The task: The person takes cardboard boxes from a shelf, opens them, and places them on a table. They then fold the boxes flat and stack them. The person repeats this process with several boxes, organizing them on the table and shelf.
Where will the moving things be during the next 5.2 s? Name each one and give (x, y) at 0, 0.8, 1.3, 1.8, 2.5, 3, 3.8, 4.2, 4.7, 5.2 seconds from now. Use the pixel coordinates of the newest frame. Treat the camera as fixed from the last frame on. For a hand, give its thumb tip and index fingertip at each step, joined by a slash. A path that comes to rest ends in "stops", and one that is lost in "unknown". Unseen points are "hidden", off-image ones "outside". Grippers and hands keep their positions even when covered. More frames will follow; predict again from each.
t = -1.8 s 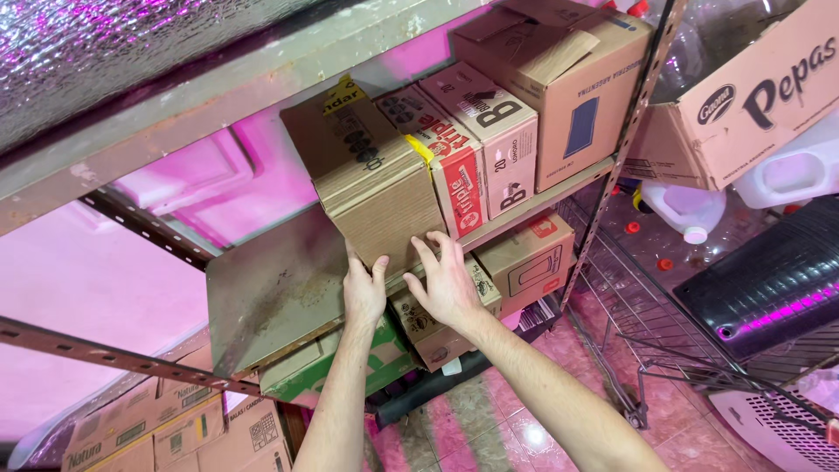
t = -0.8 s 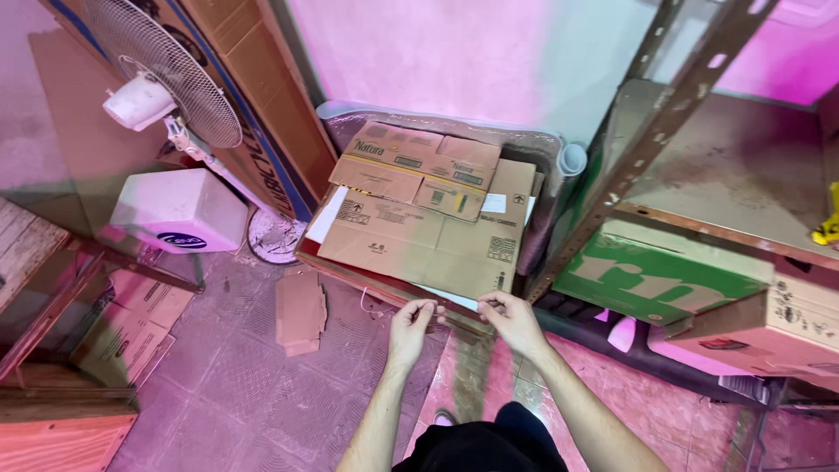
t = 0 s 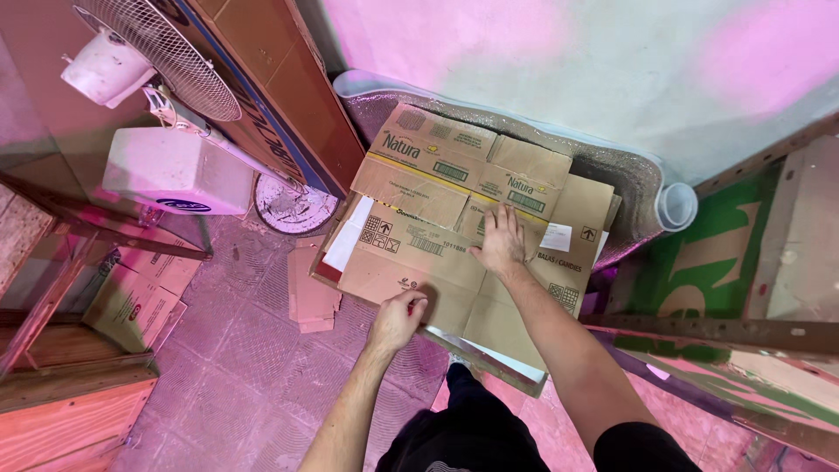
Natura cardboard box: (461, 181) (453, 231) (438, 243) (443, 257) (450, 238) (459, 229) (457, 237) (446, 240) (451, 245) (451, 248)
left hand: (424, 302)/(427, 299) (409, 285)/(430, 242) (423, 255)/(420, 229) (414, 280)/(432, 242) (426, 230)/(427, 217) (429, 196)/(420, 189) (433, 264)/(438, 227) (392, 291)/(396, 233) (393, 283)/(388, 244) (368, 281)/(376, 243)
right hand: (468, 249)/(488, 211) (501, 274)/(499, 279) (492, 277)/(506, 253) (469, 310)/(502, 269) (476, 289)/(488, 265) (481, 279)/(486, 272) (441, 296)/(455, 270) (488, 236)/(516, 202) (498, 224)/(515, 208) (506, 220)/(516, 206)

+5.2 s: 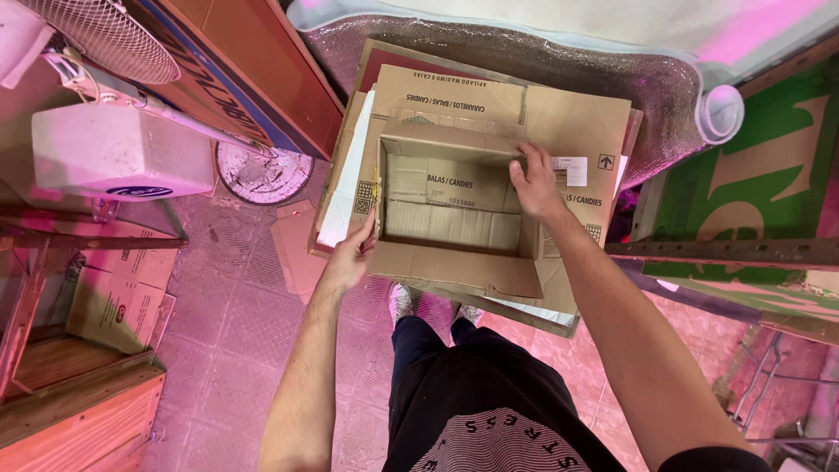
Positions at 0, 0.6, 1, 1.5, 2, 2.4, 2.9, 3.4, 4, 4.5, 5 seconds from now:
Natura cardboard box: (455, 203) (453, 190) (452, 184) (459, 189) (465, 195) (466, 196) (474, 200) (469, 196) (461, 198) (454, 196) (450, 195)
left hand: (371, 254)/(372, 211) (384, 226)/(365, 219) (384, 231)/(329, 203) (404, 255)/(438, 237) (423, 256)/(423, 218) (432, 242)/(426, 235) (564, 211)/(592, 214) (558, 217)/(546, 227) (523, 210)/(533, 229) (515, 194)/(535, 218) (523, 194)/(538, 213)
right hand: (512, 162)/(520, 144) (532, 159)/(536, 143) (498, 175)/(525, 148) (494, 176)/(522, 145) (500, 161)/(523, 152) (458, 244)/(472, 206) (438, 256)/(466, 220) (466, 237)/(472, 222) (470, 243)/(469, 228) (459, 235)/(460, 216) (449, 237)/(459, 214)

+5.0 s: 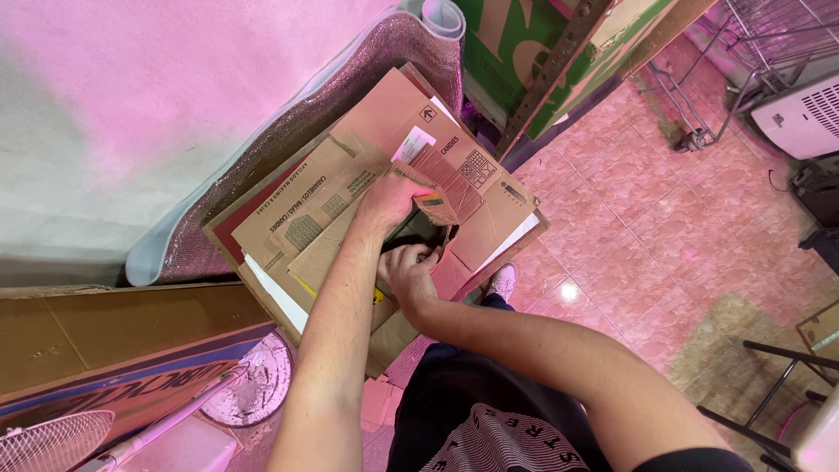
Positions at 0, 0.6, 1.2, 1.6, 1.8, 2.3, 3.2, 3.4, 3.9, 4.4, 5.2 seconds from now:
Natura cardboard box: (374, 249) (378, 244) (371, 241) (368, 238) (373, 234) (388, 224) (398, 221) (395, 230) (387, 231) (391, 226) (374, 224)
left hand: (410, 193)/(434, 190) (405, 219)/(431, 214) (379, 267)/(357, 241) (356, 271)/(293, 273) (333, 279)/(301, 281) (308, 294)/(309, 281) (413, 271)/(402, 275) (405, 301)/(391, 270) (389, 296)/(334, 273) (367, 323)/(331, 280) (372, 301)/(311, 309)
right hand: (408, 272)/(394, 252) (409, 257)/(395, 247) (399, 252)/(396, 205) (410, 213)/(417, 162) (430, 192)/(430, 158) (477, 186)/(460, 163) (424, 237)/(407, 216) (412, 232)/(381, 191) (381, 177)/(387, 157) (390, 141)/(394, 138) (394, 187)/(400, 144)

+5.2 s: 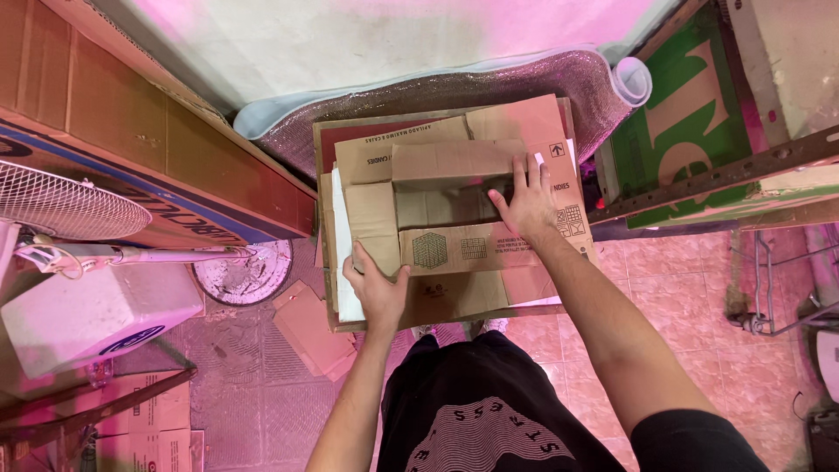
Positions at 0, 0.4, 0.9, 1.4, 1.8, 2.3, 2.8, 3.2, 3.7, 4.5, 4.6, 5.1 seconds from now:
Natura cardboard box: (452, 210) (462, 208) (470, 201) (466, 225) (475, 226) (482, 223) (480, 228) (468, 224) (464, 227) (479, 232) (487, 226) (495, 246)
left hand: (408, 271)/(356, 243) (424, 267)/(429, 243) (449, 277)/(460, 248) (466, 255)/(451, 258) (552, 198)/(540, 200) (573, 270)/(586, 247) (551, 234)/(553, 242) (512, 236)/(540, 252) (482, 233)/(507, 220) (411, 222)/(389, 207) (383, 211)/(393, 203) (424, 236)/(394, 207)
right hand: (490, 191)/(517, 159) (490, 188)/(517, 157) (509, 145)/(534, 125) (483, 244)/(500, 220) (475, 279)/(485, 223) (475, 244)/(485, 229) (492, 232)/(492, 235) (501, 264)/(494, 255) (478, 290)/(500, 237) (569, 213)/(570, 199) (603, 212)/(583, 198) (565, 260)/(585, 226)

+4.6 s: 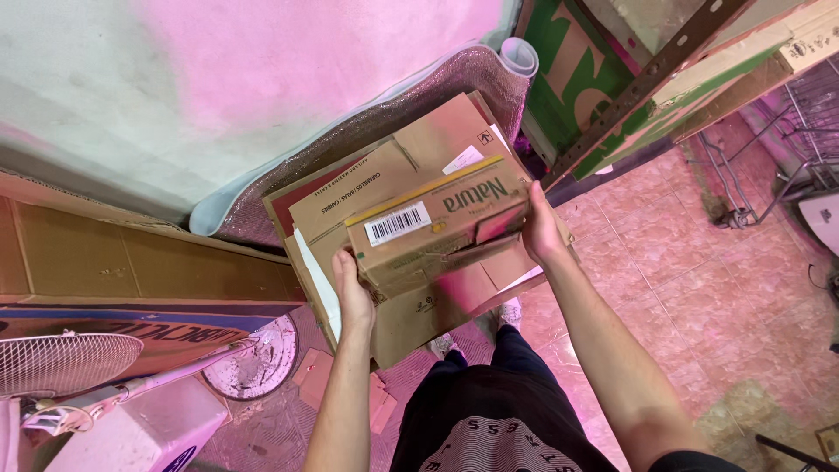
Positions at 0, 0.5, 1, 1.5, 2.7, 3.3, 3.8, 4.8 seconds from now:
Natura cardboard box: (439, 229) (448, 244) (721, 210) outside outside outside outside hidden
left hand: (339, 252)/(350, 242) (382, 259)/(348, 245) (629, 222)/(593, 184) outside outside outside (778, 140)/(764, 138) (480, 329)/(458, 310)
right hand: (531, 177)/(513, 172) (512, 231)/(517, 196) (823, 233)/(837, 200) outside outside outside outside (506, 293)/(478, 246)

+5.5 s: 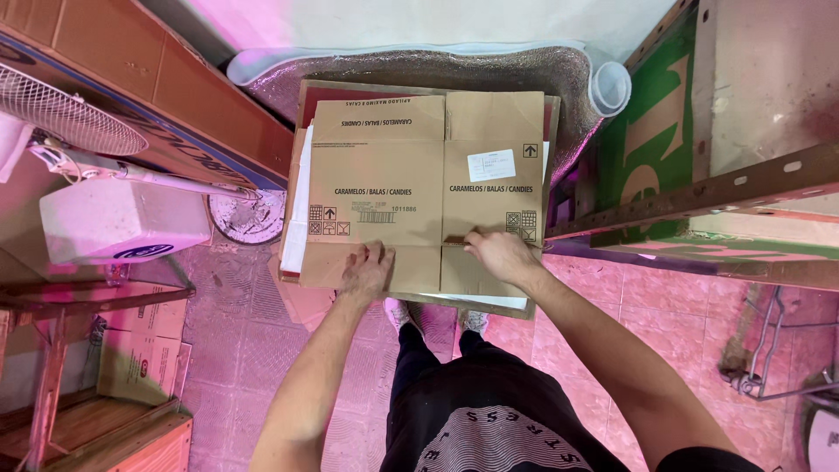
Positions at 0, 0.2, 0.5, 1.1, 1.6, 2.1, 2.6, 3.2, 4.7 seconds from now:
Caramelos / Balas / Candies cardboard box: (426, 193) (421, 181) (408, 173) (402, 167) (400, 152) (408, 166) (400, 174) (393, 142) (334, 208)
left hand: (390, 292)/(396, 251) (385, 278)/(389, 260) (389, 232)/(385, 214) (392, 253)/(405, 194) (396, 256)/(409, 195) (401, 253)/(407, 207) (391, 229)/(405, 203) (389, 170)/(397, 150) (397, 136)/(384, 126)
right hand: (467, 249)/(470, 245) (460, 231)/(467, 221) (454, 235)/(466, 195) (455, 260)/(470, 200) (465, 219)/(462, 192) (454, 256)/(468, 198) (445, 264)/(460, 204) (458, 213)/(464, 180) (396, 273)/(413, 270)

